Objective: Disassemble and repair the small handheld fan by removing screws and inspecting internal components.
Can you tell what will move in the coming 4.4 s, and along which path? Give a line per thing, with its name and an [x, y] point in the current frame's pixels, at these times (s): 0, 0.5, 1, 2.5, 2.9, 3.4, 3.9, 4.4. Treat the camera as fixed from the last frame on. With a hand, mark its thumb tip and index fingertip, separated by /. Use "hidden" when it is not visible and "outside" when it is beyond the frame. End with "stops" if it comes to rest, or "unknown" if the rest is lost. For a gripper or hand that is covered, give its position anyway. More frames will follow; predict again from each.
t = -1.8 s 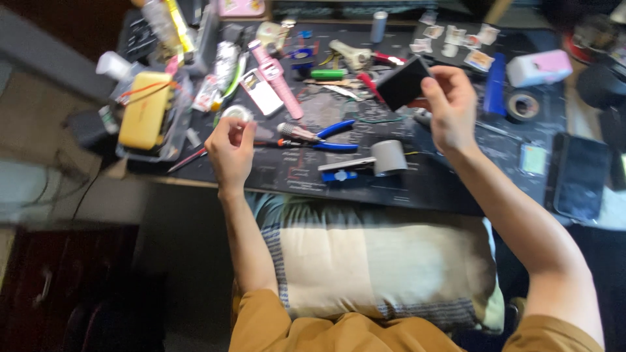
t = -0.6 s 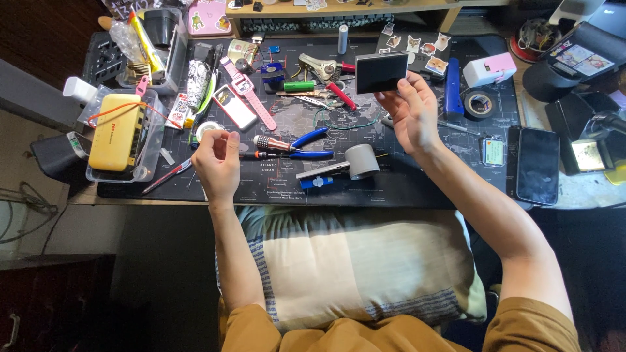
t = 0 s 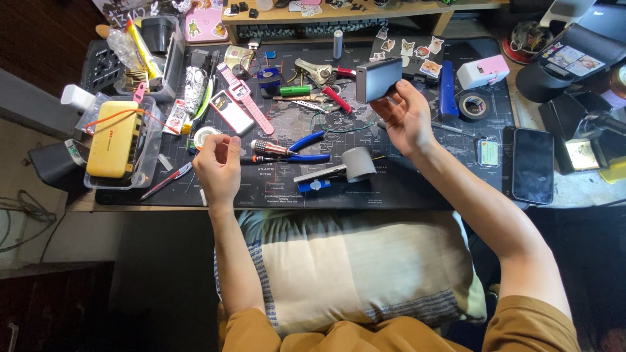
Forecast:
gray and black rectangular power bank: [379, 79] [420, 83] [417, 89] [380, 103] [377, 109] [371, 115] stops
left hand: [234, 133]/[234, 138] [238, 137]/[237, 143] [239, 138]/[237, 144] [368, 111]/[364, 85] [360, 121]/[359, 97] [359, 125]/[360, 102] stops
right hand: [398, 82]/[389, 80] [430, 61]/[414, 67] [419, 70]/[419, 61] [369, 116]/[383, 90] [362, 119]/[371, 92] [358, 124]/[362, 105] stops

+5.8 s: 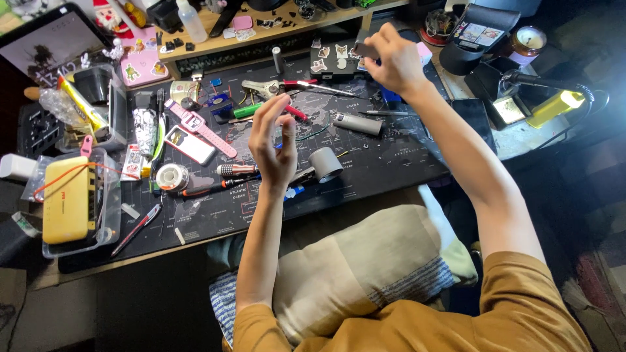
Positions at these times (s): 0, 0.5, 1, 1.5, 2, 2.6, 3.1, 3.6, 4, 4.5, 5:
gray and black rectangular power bank: [368, 50] [364, 46] [360, 62] [360, 62] [360, 62] [360, 62] [360, 62] hidden hidden hidden hidden
stars-and-stripes handled screwdriver: [237, 170] [237, 170] [251, 174] [247, 163] [323, 123] [327, 132] [331, 140] stops
orange and black precision screwdriver: [207, 188] [207, 188] [207, 188] [207, 188] [229, 190] [266, 183] [365, 152] [399, 145] [370, 129] [360, 130] [357, 138]
small gray handheld fan body: [318, 168] [318, 168] [318, 168] [318, 168] [318, 168] [318, 168] [318, 168] [329, 171] stops
left hand: [289, 118]/[289, 99] [187, 166]/[198, 155] [259, 175]/[259, 171] [247, 168]/[237, 160] [237, 195]/[239, 186] [260, 181]/[251, 170] [314, 204]/[310, 167] [329, 186]/[328, 164] [337, 187]/[324, 170] [338, 184]/[325, 167] [331, 181]/[325, 174]
right hand: [365, 56]/[369, 43] [368, 65]/[367, 55] [334, 92]/[332, 86] [266, 178]/[249, 148] [319, 132]/[317, 122] [306, 177]/[296, 146] [390, 147]/[378, 145] [417, 138]/[408, 121] [392, 113]/[383, 119] [382, 120]/[378, 127] [367, 138]/[369, 123]

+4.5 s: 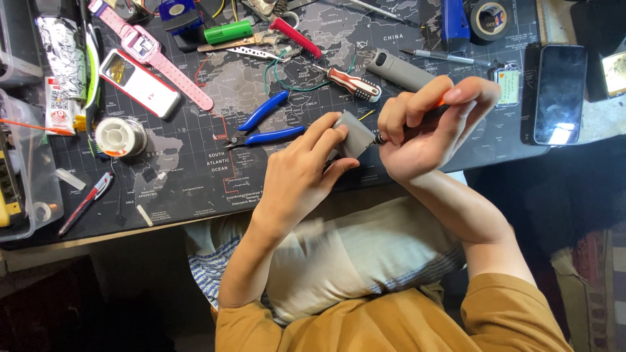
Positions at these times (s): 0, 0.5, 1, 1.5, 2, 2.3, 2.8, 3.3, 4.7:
orange and black precision screwdriver: [423, 114] [404, 143] [375, 186] [395, 185] [398, 178] [403, 179] [375, 173] [382, 169] hidden
small gray handheld fan body: [352, 136] [349, 141] [347, 148] [350, 147] [354, 146] [354, 146] [355, 146] [359, 145] [354, 145]
left hand: [357, 159]/[342, 132] [348, 154]/[340, 143] [351, 154]/[341, 145] [350, 154]/[343, 143] [354, 153]/[347, 142] [355, 154]/[346, 144] [355, 154]/[347, 142] [360, 150]/[355, 123] [358, 149]/[359, 129]
right hand: [462, 97]/[447, 104] [430, 128]/[437, 100] [444, 200]/[431, 171] [445, 203]/[463, 192] [440, 174]/[403, 169] [432, 166]/[403, 167] [420, 159]/[409, 172] [440, 156]/[403, 156] [412, 136]/[407, 155]

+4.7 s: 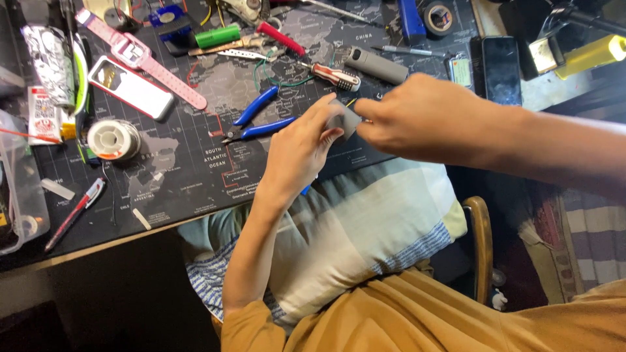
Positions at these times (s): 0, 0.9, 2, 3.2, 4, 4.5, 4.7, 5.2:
orange and black precision screwdriver: hidden hidden [375, 133] hidden [347, 108] [348, 105] [351, 98] [356, 101]
left hand: [344, 130]/[343, 112] [337, 130]/[338, 118] [338, 122]/[339, 113] [332, 121]/[334, 110] [331, 133]/[337, 110] [333, 135]/[330, 123] [331, 131]/[330, 116] [338, 132]/[332, 120]
right hand: [391, 112]/[388, 131] [384, 127]/[392, 131] [384, 139]/[374, 139] [373, 99]/[388, 105] [349, 109]/[348, 113] [352, 109]/[348, 110] [356, 105]/[351, 107] [362, 104]/[354, 106]

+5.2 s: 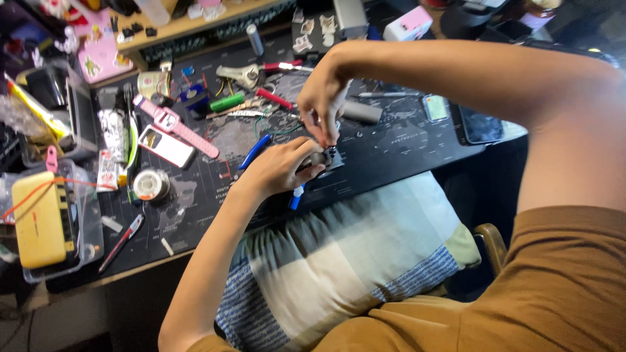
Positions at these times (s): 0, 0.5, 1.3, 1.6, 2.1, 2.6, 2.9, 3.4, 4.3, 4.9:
orange and black precision screwdriver: [329, 142] [329, 144] [351, 123] [356, 129] [356, 129] [356, 129] [356, 129] [356, 129] [375, 133] [396, 126]
small gray handheld fan body: [324, 158] [322, 159] [325, 157] [329, 160] [328, 170] [330, 168] [332, 170] [333, 170] [333, 172] [332, 161]
gray fan handle cover: [361, 111] [361, 111] [361, 111] [361, 111] [361, 111] [361, 111] [361, 111] [361, 111] [379, 112] [379, 106]
left hand: [321, 168]/[314, 158] [321, 166]/[314, 155] [309, 183]/[302, 167] [319, 188]/[305, 158] [316, 203]/[303, 168] [325, 191]/[311, 166] [321, 196]/[295, 159] [313, 189]/[307, 167] [314, 190]/[305, 170] [318, 184]/[311, 172]
right hand: [333, 144]/[331, 145] [331, 144]/[331, 144] [359, 132]/[352, 130] [347, 178]/[339, 157] [326, 183]/[319, 151] [324, 189]/[323, 153] [324, 187]/[322, 154] [327, 188]/[325, 154] [372, 137]/[375, 129] [391, 126]/[396, 119]

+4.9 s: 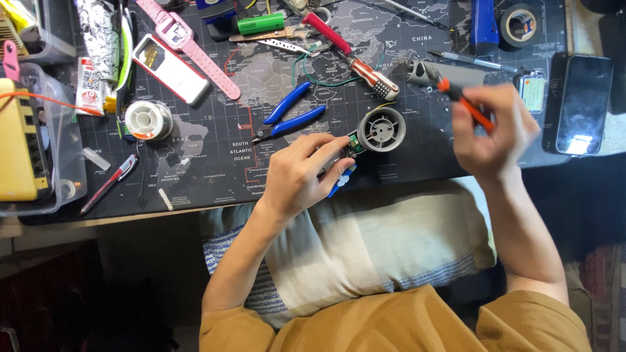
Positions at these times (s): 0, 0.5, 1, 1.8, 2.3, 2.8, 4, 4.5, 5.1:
orange and black precision screwdriver: [468, 106] [402, 179] [394, 169] [385, 165] [384, 164] [400, 178] [396, 160] [403, 154] [471, 157]
small gray handheld fan body: [375, 133] [372, 126] [372, 125] [370, 120] [364, 114] stops
right hand: [461, 104]/[469, 96] [397, 173]/[396, 174] [397, 169]/[389, 170] [386, 169]/[383, 174] [383, 161]/[381, 165] [388, 166]/[389, 167] [394, 155]/[388, 149] [403, 145]/[392, 142] [447, 153]/[460, 153]

